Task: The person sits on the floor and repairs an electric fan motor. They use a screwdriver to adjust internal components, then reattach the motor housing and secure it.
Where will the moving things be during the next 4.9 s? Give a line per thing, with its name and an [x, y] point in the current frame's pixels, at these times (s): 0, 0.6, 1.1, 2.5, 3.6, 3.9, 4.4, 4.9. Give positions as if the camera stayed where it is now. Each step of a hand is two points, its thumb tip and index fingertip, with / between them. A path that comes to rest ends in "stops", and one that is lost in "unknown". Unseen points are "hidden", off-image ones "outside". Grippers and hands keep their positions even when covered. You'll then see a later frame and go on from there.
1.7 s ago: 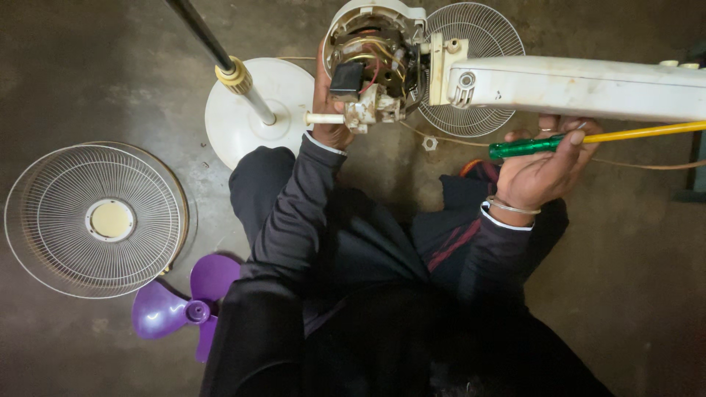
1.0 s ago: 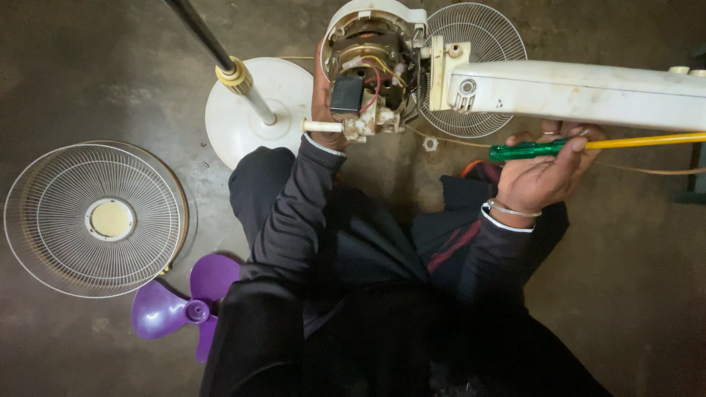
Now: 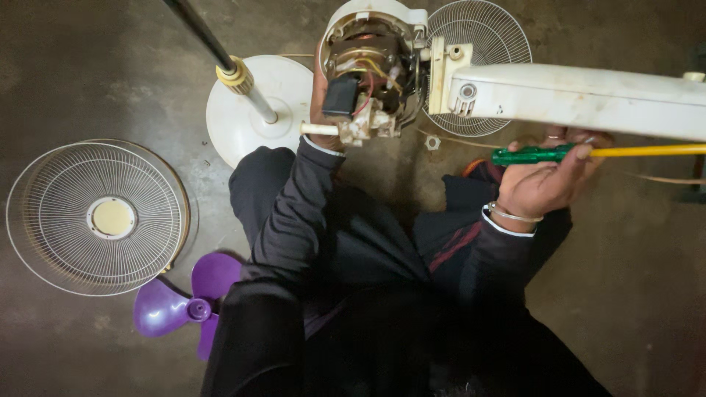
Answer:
fan motor assembly with white neck: [377, 75] [372, 94] [371, 98] [384, 80] [374, 78] stops
green and yellow screwdriver: [596, 152] [602, 191] [599, 189] [581, 141] [582, 190] [583, 189] stops
left hand: [340, 94]/[332, 31] [337, 109]/[344, 103] [331, 108]/[323, 83] [356, 121]/[342, 29] [315, 100]/[341, 90] [320, 100]/[344, 85] [316, 99]/[344, 88] [318, 101]/[346, 93]
right hand: [587, 153]/[599, 129] [579, 186]/[624, 161] [565, 184]/[594, 173] [575, 140]/[569, 121] [578, 178]/[586, 155] [579, 179]/[581, 161] [581, 177]/[583, 157] [582, 175]/[592, 155]

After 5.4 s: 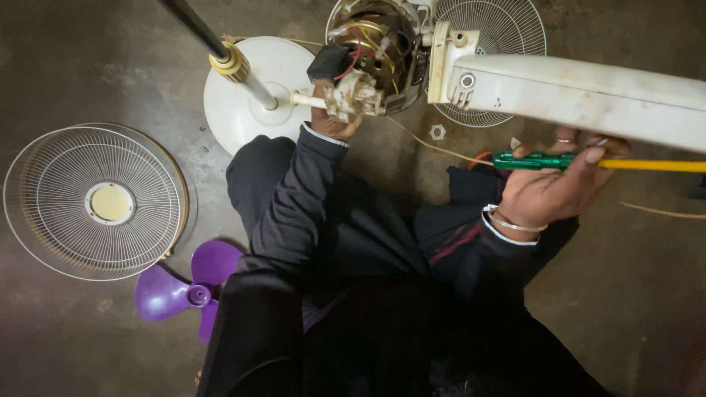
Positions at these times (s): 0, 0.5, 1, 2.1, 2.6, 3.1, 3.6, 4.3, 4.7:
fan motor assembly with white neck: [381, 57] [370, 46] [383, 49] [386, 83] [379, 84] [385, 86] [366, 86] stops
green and yellow screwdriver: [603, 163] [570, 107] [506, 94] [381, 143] [400, 123] [449, 79] [414, 89] stops
left hand: [317, 81]/[344, 55] [338, 84]/[322, 2] [383, 79]/[325, 5] [397, 102]/[371, 29] [392, 106]/[371, 39] [391, 111]/[368, 44] [368, 113]/[356, 38] [366, 126]/[355, 42] [354, 120]/[351, 44]
right hand: [597, 159]/[615, 127] [549, 106]/[547, 89] [495, 92]/[486, 90] [395, 112]/[387, 110] [396, 115]/[391, 114] [426, 107]/[429, 106] [399, 120]/[402, 117] [395, 116]/[401, 117] [395, 111]/[401, 115]

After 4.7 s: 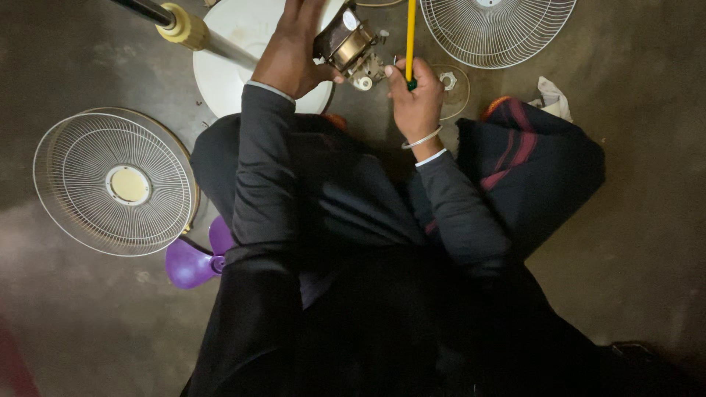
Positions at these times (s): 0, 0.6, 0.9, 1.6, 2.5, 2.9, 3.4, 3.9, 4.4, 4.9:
left hand: [342, 81]/outside [340, 81]/outside [338, 75]/outside [343, 73]/outside [345, 77]/[330, 2] [345, 77]/[330, 11] [343, 75]/[324, 19] [346, 80]/[324, 9] [350, 78]/[325, 15] [349, 76]/[327, 18]

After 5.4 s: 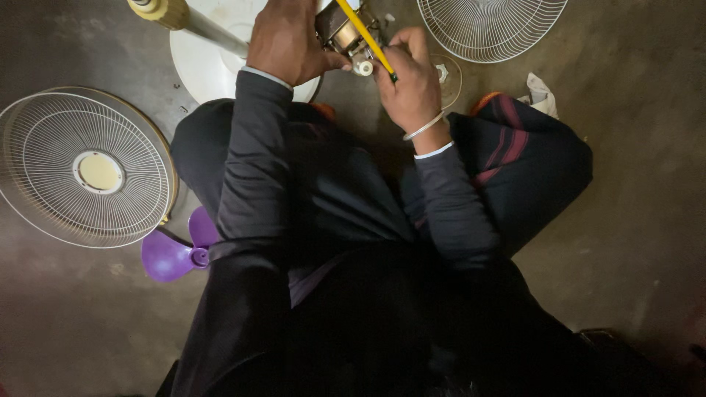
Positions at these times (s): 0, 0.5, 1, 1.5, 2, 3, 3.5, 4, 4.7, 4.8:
fan motor assembly with white neck: [347, 30] [352, 33] [356, 33] [362, 37] [360, 36] [364, 41] [367, 31] [363, 27] [363, 23] [363, 21]
green and yellow screwdriver: [367, 37] [370, 37] [380, 35] [379, 35] [377, 36] [387, 35] [405, 28] [453, 40] [418, 102] [410, 104]
left hand: [346, 67]/outside [349, 71]/outside [353, 72]/outside [358, 72]/outside [359, 72]/outside [358, 71]/outside [363, 64]/outside stops
right hand: [375, 65]/[385, 57] [374, 61]/[384, 53] [371, 58]/[386, 56] [371, 57]/[387, 57] [376, 58]/[384, 53] [379, 61]/[396, 54] [381, 50]/[407, 38] [435, 35]/[443, 33] [397, 100]/[399, 97] [395, 106]/[397, 103]

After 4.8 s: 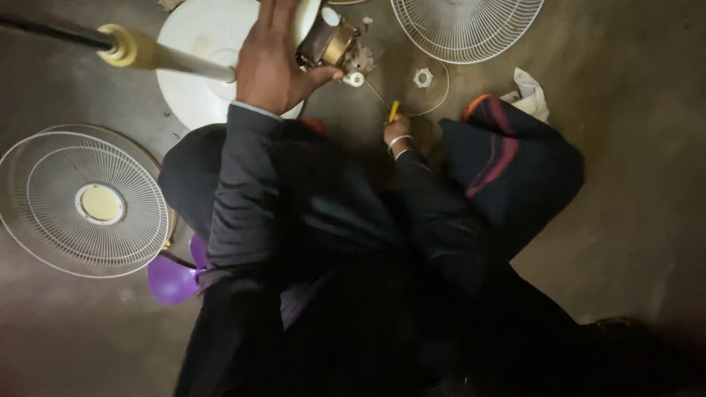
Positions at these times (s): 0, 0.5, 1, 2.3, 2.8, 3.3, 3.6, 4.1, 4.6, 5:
fan motor assembly with white neck: [331, 42] [330, 23] [333, 17] [340, 11] [339, 16] [315, 15] [333, 5] [332, 5] [341, 9] [352, 11]
green and yellow screwdriver: [394, 111] [380, 113] [384, 122] stops
white plastic motor cover: hidden hidden hidden [470, 128] [474, 33] [563, 51] [493, 64] [453, 61] [427, 61] [423, 50]
white cloth rag: [528, 95] [528, 95] [528, 95] [529, 93] [417, 96] stops
left hand: [334, 77]/outside [334, 65]/outside [334, 64]/outside [344, 50]/outside [337, 46]/outside [327, 41]/outside [341, 29]/outside [340, 28]/outside [351, 32]/outside [361, 38]/outside
right hand: [382, 113]/[384, 110] [381, 123]/[382, 121] [399, 116]/[402, 114] [480, 83]/[491, 87] [518, 25]/[506, 34] [606, 97]/[593, 44] [534, 114]/[500, 60] [447, 112]/[499, 39] [421, 105]/[482, 49] [421, 90]/[474, 35]

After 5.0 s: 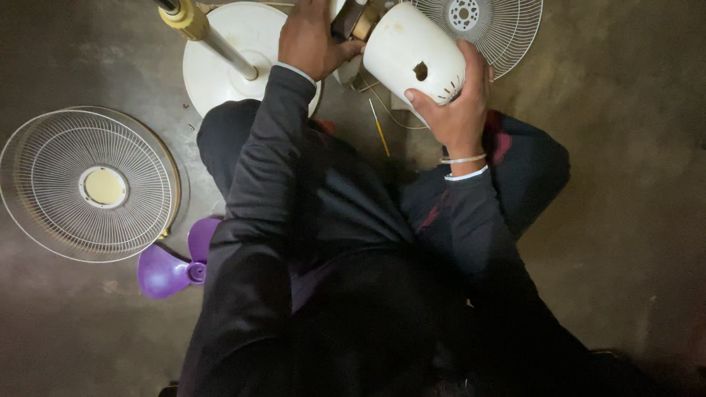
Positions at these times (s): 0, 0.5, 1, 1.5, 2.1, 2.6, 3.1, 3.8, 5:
fan motor assembly with white neck: [355, 22] [354, 21] [354, 22] [356, 24] [348, 44] [349, 33] [348, 31] [341, 35] [339, 43]
white plastic motor cover: [415, 55] [406, 55] [404, 53] [401, 50] [400, 44] [399, 43] [399, 43] [393, 31] [391, 30]
left hand: [361, 47]/outside [353, 50]/outside [346, 35]/[343, 0] [344, 23]/[333, 15] [352, 24]/[338, 25] [341, 11]/[337, 13] [343, 12]/[337, 11] [342, 7]/[337, 8] [351, 11]/outside
right hand: [412, 93]/[460, 44] [405, 91]/[450, 44] [403, 91]/[448, 42] [396, 96]/[451, 35] [395, 90]/[444, 33] [395, 92]/[446, 32] [400, 89]/[444, 25] [398, 78]/[439, 8] [387, 75]/[435, 12]

